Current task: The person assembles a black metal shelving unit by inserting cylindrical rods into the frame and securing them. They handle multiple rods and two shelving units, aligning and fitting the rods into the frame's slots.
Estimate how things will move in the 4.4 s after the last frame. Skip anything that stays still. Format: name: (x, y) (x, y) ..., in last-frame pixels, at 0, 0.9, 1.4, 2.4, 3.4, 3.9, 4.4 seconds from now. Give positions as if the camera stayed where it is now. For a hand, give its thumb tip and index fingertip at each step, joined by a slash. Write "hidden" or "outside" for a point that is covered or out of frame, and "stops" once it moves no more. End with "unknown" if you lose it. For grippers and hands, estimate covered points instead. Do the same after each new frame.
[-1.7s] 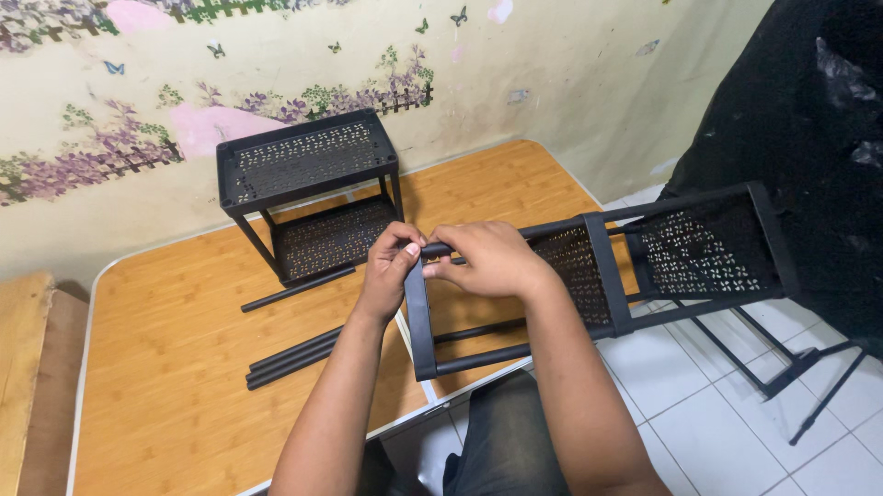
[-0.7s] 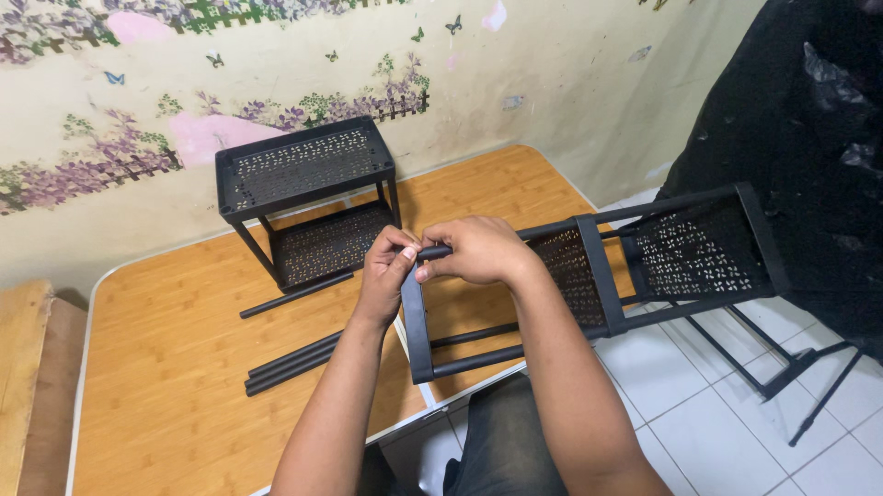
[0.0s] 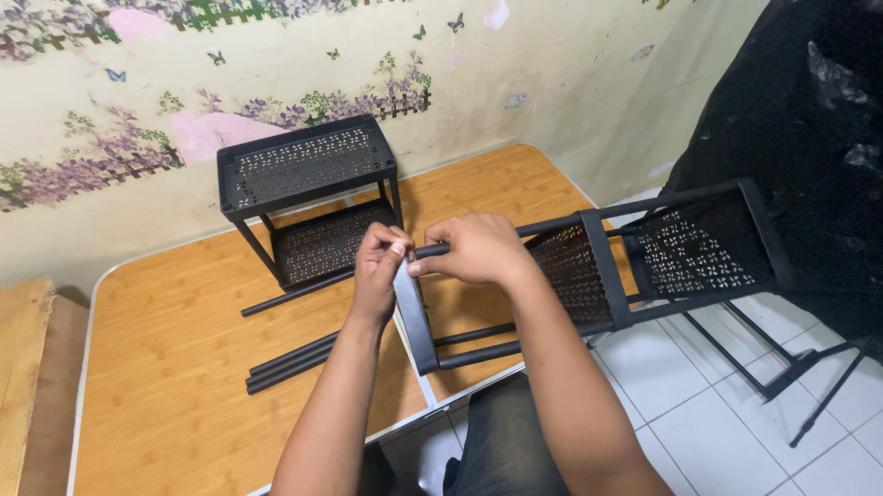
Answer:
black three-tier shelving unit: (575, 277) (570, 273) (571, 268) (575, 246) (562, 254) (559, 254) (553, 270)
left hand: (402, 244)/(398, 248) (409, 241)/(404, 243) (411, 236)/(413, 233) (402, 223)/(412, 228) (381, 241)/(380, 215) (445, 380)/(424, 344) (425, 388)/(416, 366)
right hand: (412, 276)/(441, 261) (416, 251)/(427, 243) (420, 245)/(431, 217) (443, 245)/(455, 211) (584, 300)/(611, 284) (554, 323)/(562, 313) (547, 339)/(558, 334)

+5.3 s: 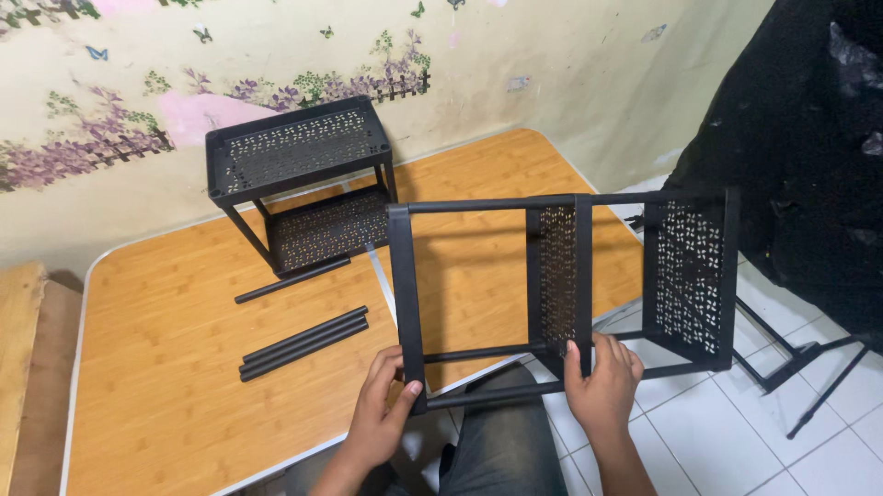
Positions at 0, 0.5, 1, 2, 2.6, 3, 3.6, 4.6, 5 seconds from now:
black three-tier shelving unit: (559, 282) (545, 290) (532, 285) (526, 292) (522, 291) (528, 295) (552, 305) (542, 273) (546, 261)
left hand: (417, 385)/(418, 364) (408, 374)/(410, 356) (399, 362)/(399, 349) (390, 351)/(392, 341) (412, 401)/(396, 384) (399, 389)/(382, 378) (415, 380)/(377, 334) (414, 316)/(403, 294) (394, 308)/(403, 287)
right hand: (570, 346)/(585, 337) (560, 338)/(575, 331) (548, 322)/(562, 317) (534, 376)/(586, 350) (527, 378)/(546, 364) (530, 375)/(553, 350) (568, 342)/(598, 305) (559, 267)/(566, 241) (443, 313)/(446, 280)

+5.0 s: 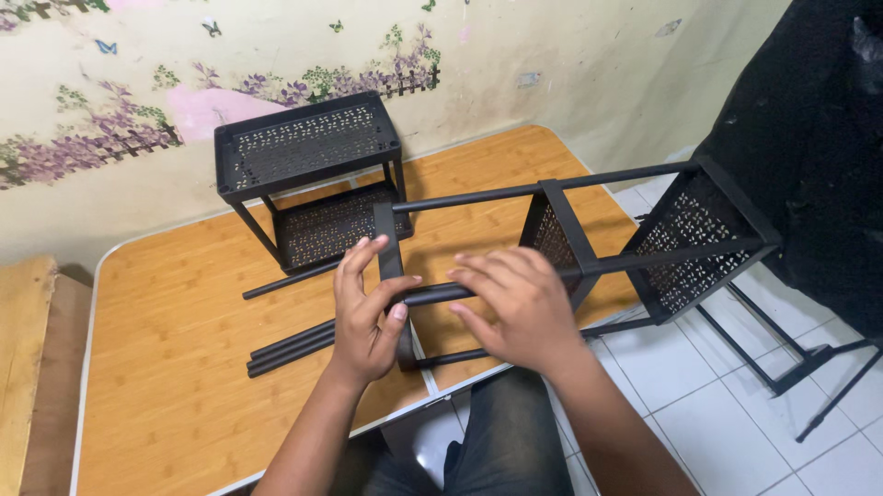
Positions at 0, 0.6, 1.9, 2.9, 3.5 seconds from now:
right hand: (452, 307)/(456, 274) (410, 317)/(423, 289) (407, 314)/(425, 303) (409, 312)/(420, 295) (409, 313)/(420, 294)

